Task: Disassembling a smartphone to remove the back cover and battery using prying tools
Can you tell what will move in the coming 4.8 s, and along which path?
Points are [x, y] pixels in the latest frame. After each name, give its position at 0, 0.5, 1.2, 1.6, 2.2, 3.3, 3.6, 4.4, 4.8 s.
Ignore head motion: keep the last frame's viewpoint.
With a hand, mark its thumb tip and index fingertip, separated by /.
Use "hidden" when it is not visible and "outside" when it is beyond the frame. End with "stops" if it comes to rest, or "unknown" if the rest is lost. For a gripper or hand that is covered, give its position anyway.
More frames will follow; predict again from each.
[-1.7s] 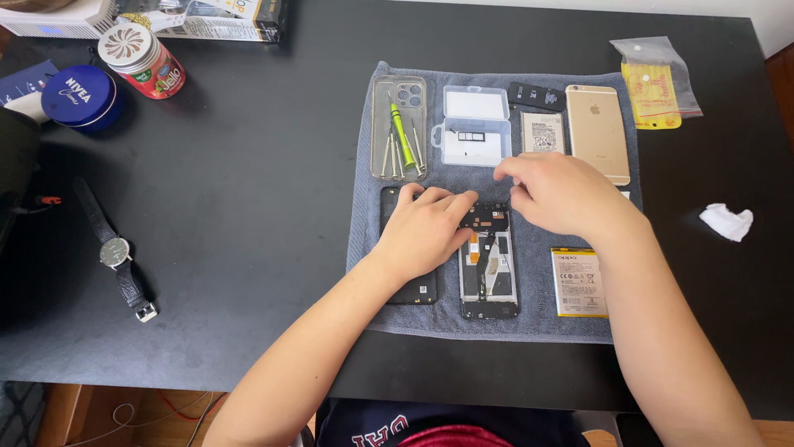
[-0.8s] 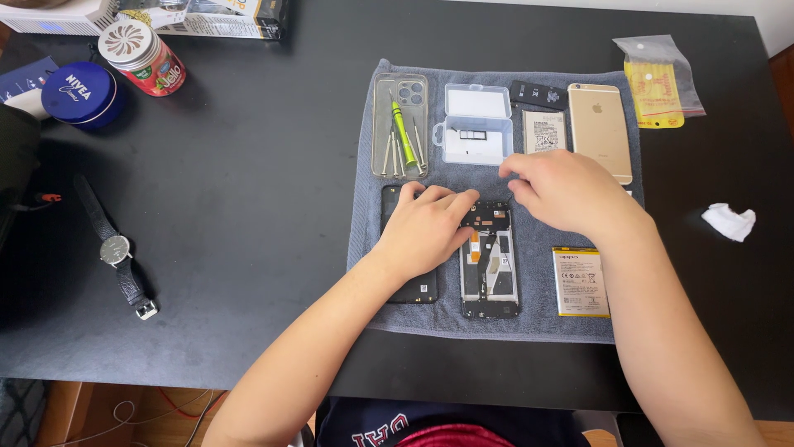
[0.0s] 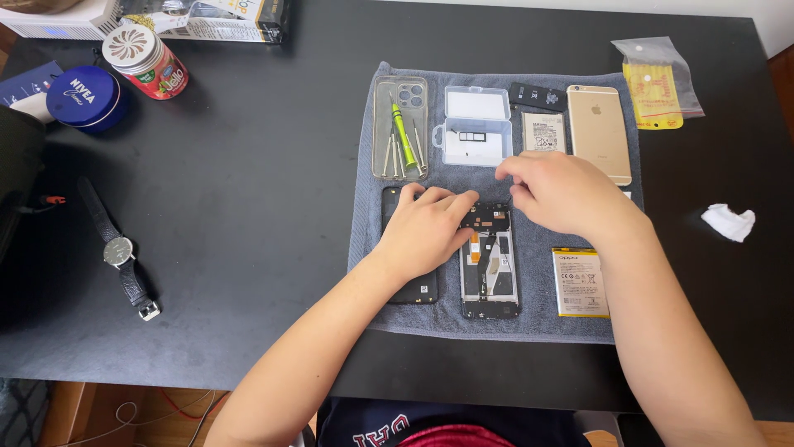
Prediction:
thin silver precision screwdriver: hidden hidden [518, 196] [566, 183] [572, 179] [590, 168] stops
left hand: [465, 230]/[472, 197] [465, 230]/[472, 197] [465, 231]/[473, 197] [483, 212]/[479, 205] [517, 194]/[521, 204] [509, 201]/[516, 207] [511, 193]/[520, 193] [523, 193]/[530, 195] [511, 173]/[517, 170]
right hand: [522, 186]/[523, 194] [518, 184]/[523, 192] [528, 189]/[516, 186] [565, 179]/[558, 173] [570, 175]/[564, 167] [594, 161]/[586, 157] stops

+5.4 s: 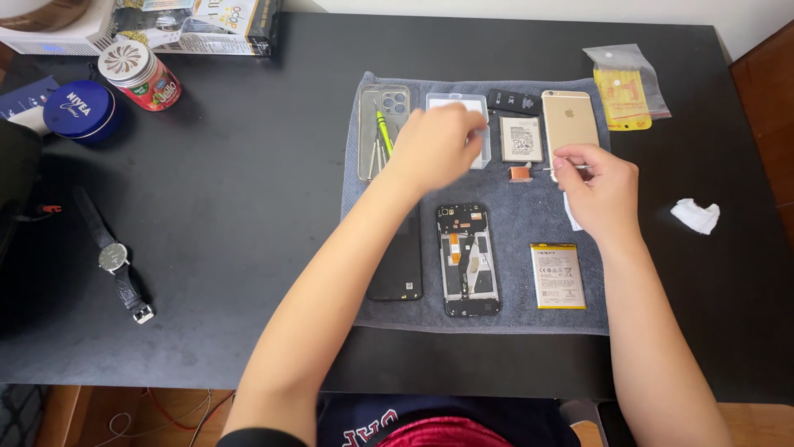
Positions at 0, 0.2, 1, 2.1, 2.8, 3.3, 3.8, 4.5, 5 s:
thin silver precision screwdriver: [561, 169] [549, 180] [509, 212] [483, 211] [485, 212] [486, 211] [482, 211] [488, 215] [492, 217]
left hand: [470, 143]/[478, 141] [458, 222]/[459, 202] [448, 232]/[450, 205] stops
right hand: [563, 161]/[557, 155] [543, 174]/[544, 162] [507, 209]/[498, 197] [488, 206]/[494, 216] [492, 214]/[483, 205] [493, 211]/[487, 207] [490, 212]/[485, 200] [492, 210]/[486, 203] [495, 220]/[481, 203]

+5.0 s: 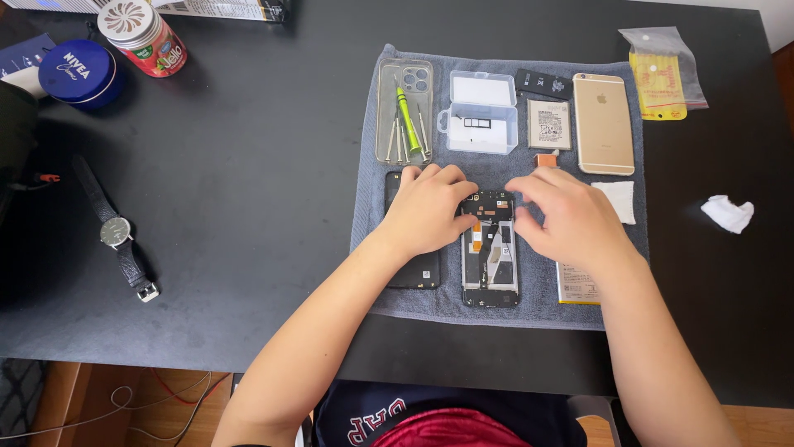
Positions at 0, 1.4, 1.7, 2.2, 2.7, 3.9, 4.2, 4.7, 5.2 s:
thin silver precision screwdriver: [519, 206] [553, 185] stops
left hand: [471, 221]/[472, 192] [487, 225]/[490, 199] [505, 220]/[510, 216] [510, 210]/[516, 209] [513, 211]/[519, 210] [504, 219]/[508, 217] [514, 218]/[520, 216] [511, 210]/[520, 213] [513, 210]/[521, 220]
right hand: [522, 209]/[507, 190] [554, 192]/[540, 173] [557, 180]/[547, 165] stops

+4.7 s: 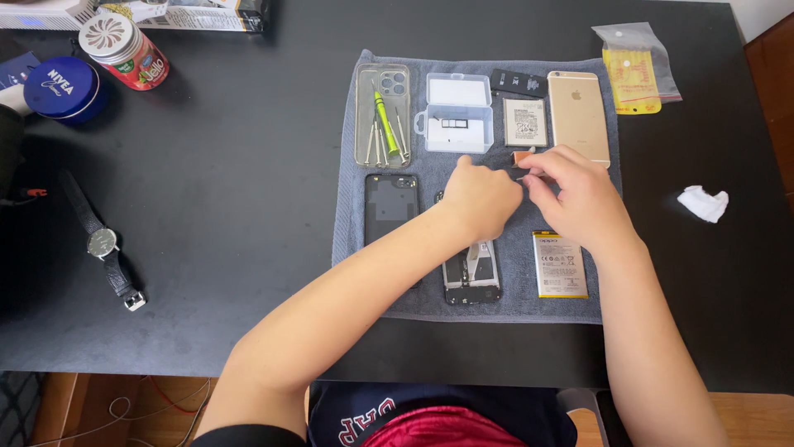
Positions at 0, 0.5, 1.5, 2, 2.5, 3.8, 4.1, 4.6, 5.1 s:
thin silver precision screwdriver: [524, 176] [523, 178] [524, 180] [524, 180] [516, 185] [493, 204] [481, 204] stops
left hand: [491, 208]/[500, 210] [492, 208]/[500, 217] [469, 123]/[473, 116] [472, 104]/[471, 102] [453, 224]/[447, 184] [450, 223]/[449, 192] stops
right hand: [532, 176]/[519, 166] [532, 177]/[518, 167] [531, 181]/[521, 172] [531, 183]/[522, 173] [521, 181]/[516, 160] [492, 200]/[487, 191] [483, 199]/[486, 207] [481, 198]/[471, 195] [482, 203]/[474, 199]

